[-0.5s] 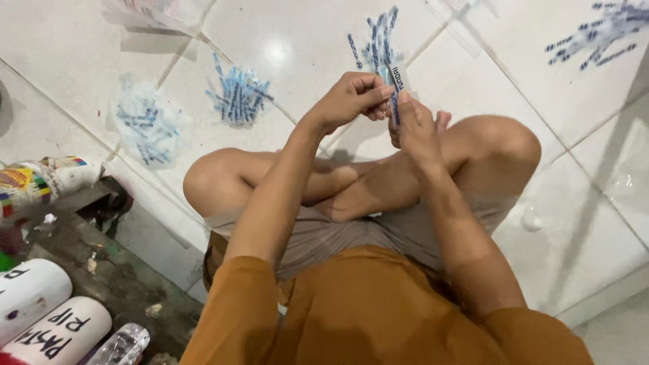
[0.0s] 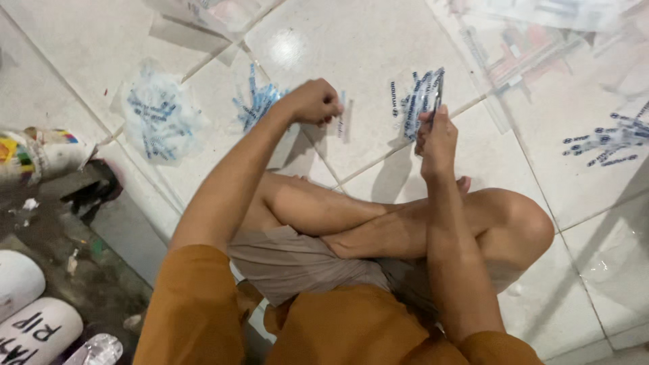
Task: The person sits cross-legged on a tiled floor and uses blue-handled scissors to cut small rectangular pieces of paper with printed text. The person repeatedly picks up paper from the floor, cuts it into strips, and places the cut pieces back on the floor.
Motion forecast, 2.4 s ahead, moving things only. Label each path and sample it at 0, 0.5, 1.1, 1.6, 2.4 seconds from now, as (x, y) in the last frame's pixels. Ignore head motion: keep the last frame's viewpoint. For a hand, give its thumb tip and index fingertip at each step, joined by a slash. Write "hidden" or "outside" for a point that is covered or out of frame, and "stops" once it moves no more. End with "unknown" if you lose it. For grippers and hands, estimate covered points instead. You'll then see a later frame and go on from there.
blue-handled scissors: (437, 99) (425, 127) (394, 175) (372, 180) (506, 252)
narrow translucent printed strip: (343, 115) (223, 96) hidden hidden hidden
translucent myHyundai printed label: hidden hidden (148, 113) (140, 152) (453, 256)
left hand: (342, 111)/(336, 118) (193, 86)/(199, 90) (162, 134)/(145, 123) (129, 173)/(144, 168) (441, 273)/(443, 263)
right hand: (445, 108)/(421, 119) (433, 127)/(412, 137) (399, 171)/(386, 183) (376, 188)/(359, 194) (478, 261)/(485, 258)

